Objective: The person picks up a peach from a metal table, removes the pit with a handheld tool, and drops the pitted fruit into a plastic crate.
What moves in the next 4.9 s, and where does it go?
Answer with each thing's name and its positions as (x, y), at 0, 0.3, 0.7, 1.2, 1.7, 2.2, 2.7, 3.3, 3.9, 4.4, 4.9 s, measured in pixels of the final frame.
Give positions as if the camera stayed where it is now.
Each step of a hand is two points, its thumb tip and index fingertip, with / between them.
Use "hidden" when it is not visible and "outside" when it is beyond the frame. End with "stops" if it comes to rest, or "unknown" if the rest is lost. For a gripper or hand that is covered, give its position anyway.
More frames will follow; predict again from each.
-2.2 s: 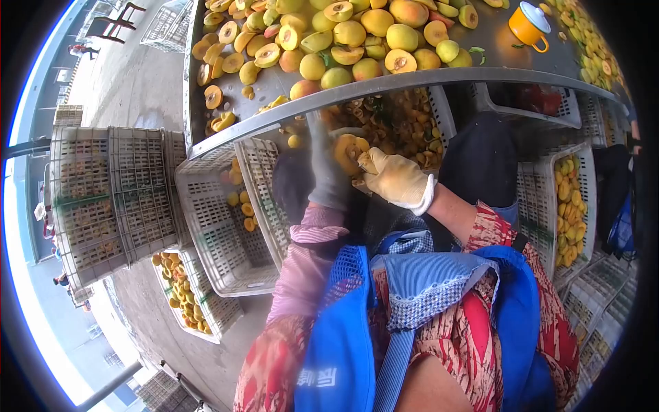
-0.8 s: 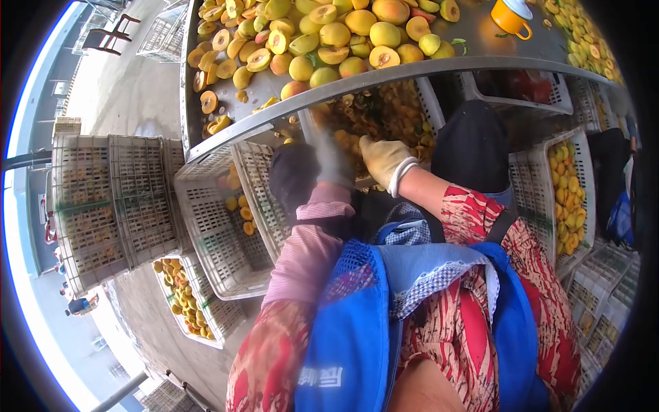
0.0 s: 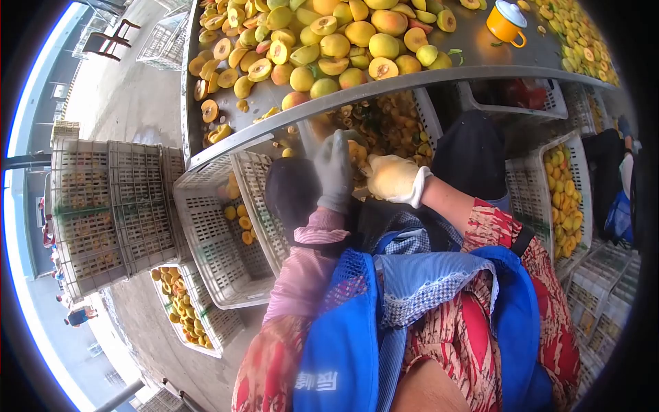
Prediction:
metal pitting tool: hidden hidden hidden hidden (371, 114) (361, 139) (384, 136) (364, 153) (361, 158) (362, 161) (369, 161)
yellow peach half: (355, 153) (319, 156) (251, 164) hidden hidden hidden hidden hidden hidden hidden hidden
yellow-green peach half: (259, 70) (259, 70) (259, 70) (259, 69) (328, 112) (341, 140) (355, 143) (353, 146) (347, 153) (350, 153) (356, 156)
left hand: (338, 133)/(348, 132) (331, 138)/(343, 136) (219, 158)/(229, 145) (272, 82)/(264, 61) (311, 126)/(322, 112) (345, 136)/(347, 127) (337, 124)/(351, 120) (339, 129)/(352, 122) (315, 138)/(335, 129) (327, 133)/(339, 128) (341, 132)/(354, 136)
right hand: (370, 175)/(371, 168) (369, 157)/(368, 149) (392, 181)/(391, 169) (381, 181)/(374, 168) (368, 144)/(365, 130) (353, 157)/(351, 150) (376, 142)/(377, 150) (363, 171)/(360, 153) (360, 167)/(367, 157) (361, 173)/(358, 162) (361, 171)/(366, 171)

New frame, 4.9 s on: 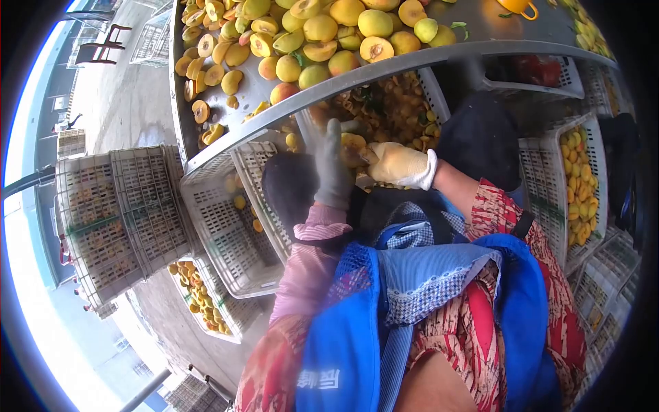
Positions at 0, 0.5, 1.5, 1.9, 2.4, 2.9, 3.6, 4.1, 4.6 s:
metal pitting tool: (366, 156) (361, 168) hidden hidden (361, 116) (347, 155) (350, 159) (352, 159) (358, 153)
yellow peach half: (288, 68) (288, 68) (288, 68) (288, 68) (281, 89) (332, 144) (340, 147) (341, 148) (349, 142)
left hand: (334, 125)/(349, 126) (336, 124)/(358, 134) (203, 164)/(189, 166) (295, 78)/(284, 53) (301, 91)/(287, 76) (292, 134)/(326, 123) (301, 127)/(334, 127) (303, 125)/(331, 125) (319, 111)/(343, 111)
right hand: (356, 168)/(364, 165) (364, 186)/(369, 187) (395, 173)/(389, 166) (376, 167)/(377, 159) (362, 139)/(361, 139) (347, 171)/(348, 156) (345, 160)/(358, 181) (348, 168)/(359, 178) (362, 168)/(374, 172)

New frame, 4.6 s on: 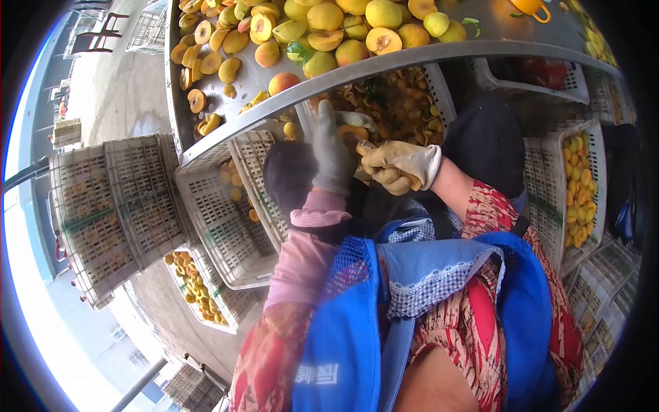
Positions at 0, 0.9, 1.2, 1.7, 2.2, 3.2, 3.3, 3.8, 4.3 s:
metal pitting tool: (362, 148) hidden hidden (338, 145) (361, 135) (360, 149) (361, 150) (372, 165) (389, 118)
pink-orange peach half: (267, 55) (267, 55) (262, 53) (326, 136) (343, 134) (347, 137) (348, 136) hidden hidden
left hand: (323, 104)/(348, 104) (238, 85)/(220, 80) (279, 51)/(263, 42) (296, 121)/(322, 109) (328, 121)/(337, 113) (321, 114)/(341, 109) (324, 114)/(345, 118) (364, 118)/(374, 136) (255, 121)/(270, 115)
right hand: (366, 164)/(379, 169) (379, 165)/(374, 156) (368, 162)/(365, 147) (349, 173)/(346, 163) (365, 158)/(366, 155) (355, 160)/(371, 174) (357, 164)/(368, 173) (376, 177)/(385, 184) (390, 134)/(386, 147)

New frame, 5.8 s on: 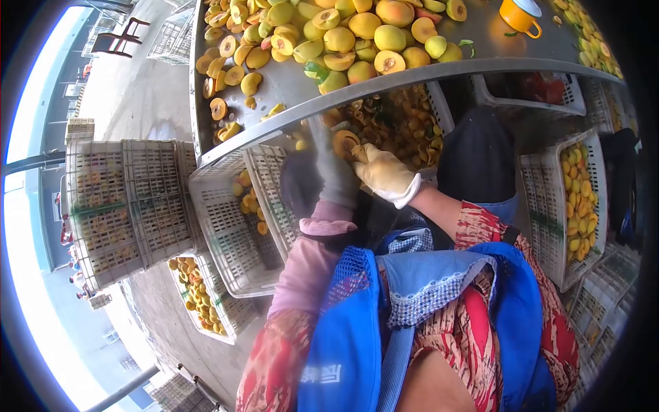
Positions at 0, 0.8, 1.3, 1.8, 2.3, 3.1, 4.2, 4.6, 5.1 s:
metal pitting tool: (358, 152) (367, 156) (381, 158) (398, 153) (382, 133) (356, 106) (402, 122) (466, 32) outside
red-blushed peach half: (346, 144) (359, 143) (376, 140) (389, 137) (324, 123) (335, 122) (355, 150) hidden hidden
left hand: (322, 129)/(337, 121) (347, 126)/(360, 130) (364, 121)/(375, 128) (374, 111)/(390, 112) (307, 103)/(320, 100) (317, 120)/(330, 102) (349, 146)/(357, 137) (216, 198)/(212, 189) (307, 1)/outside
right hand: (358, 173)/(354, 164) (366, 171)/(373, 175) (383, 167)/(392, 175) (404, 165)/(416, 175) (389, 178)/(393, 179) (346, 116)/(343, 115) (399, 142)/(400, 130) (456, 45)/(460, 41) outside

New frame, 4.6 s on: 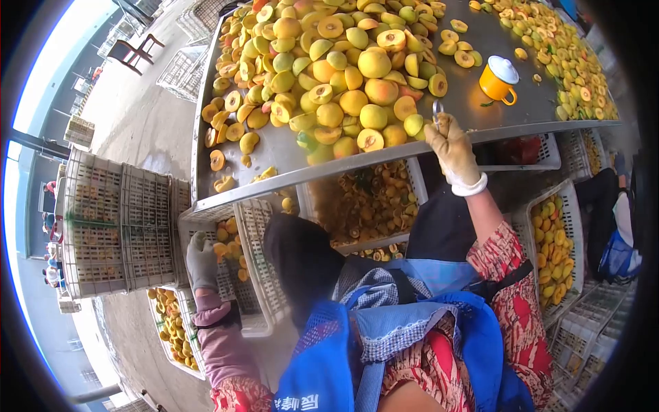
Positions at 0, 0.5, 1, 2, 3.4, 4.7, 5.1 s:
metal pitting tool: (439, 114) (421, 46) (358, 82) hidden (360, 208) (345, 222) (349, 225)
left hand: (207, 241)/(204, 232) (307, 78)/(300, 53) (312, 92)/(309, 78) (277, 77)/(270, 58) (312, 197)/(336, 191) (321, 194)/(329, 190) (328, 194)/(336, 195)
right hand: (428, 128)/(433, 122) (418, 54)/(420, 51) (355, 86)/(362, 79) (296, 47)/(302, 40) (359, 226)/(358, 216) (342, 226)/(348, 233) (344, 224)/(352, 245)

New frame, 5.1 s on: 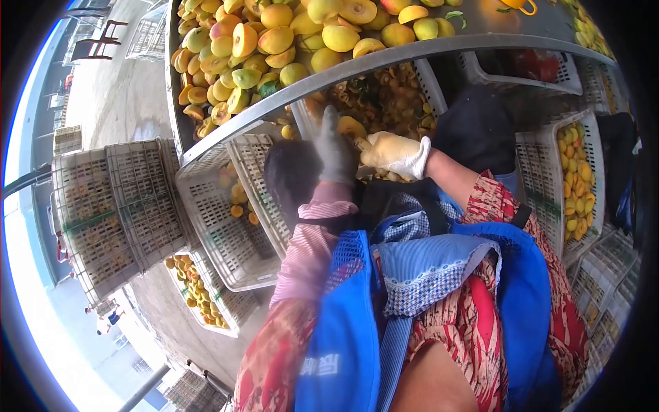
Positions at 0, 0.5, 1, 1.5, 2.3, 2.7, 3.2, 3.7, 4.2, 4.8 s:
metal pitting tool: (360, 143) (376, 148) (381, 127) (361, 114) (358, 137) (352, 144) (360, 139) (364, 120) (365, 140) (363, 136)
yellow peach half: (350, 129) (368, 129) hidden hidden hidden hidden hidden hidden hidden hidden
yellow peach half: hidden hidden hidden (267, 43) (341, 131) (338, 136) (347, 133) (353, 134) (355, 132) (349, 127)
left hand: (329, 110)/(339, 111) (345, 102)/(371, 110) (219, 138)/(202, 138) (294, 45)/(274, 33) (303, 121)/(330, 108) (303, 121)/(327, 114) (329, 115)/(347, 111) (344, 122)/(357, 116) (339, 117)/(352, 112) (328, 116)/(343, 109)
right hand: (354, 143)/(366, 168) (373, 152)/(389, 170) (385, 139)/(387, 145) (363, 129)/(362, 130) (359, 154)/(368, 140) (353, 158)/(363, 146) (362, 154)/(366, 139) (365, 129)/(368, 121) (369, 162)/(363, 151) (364, 155)/(363, 148)

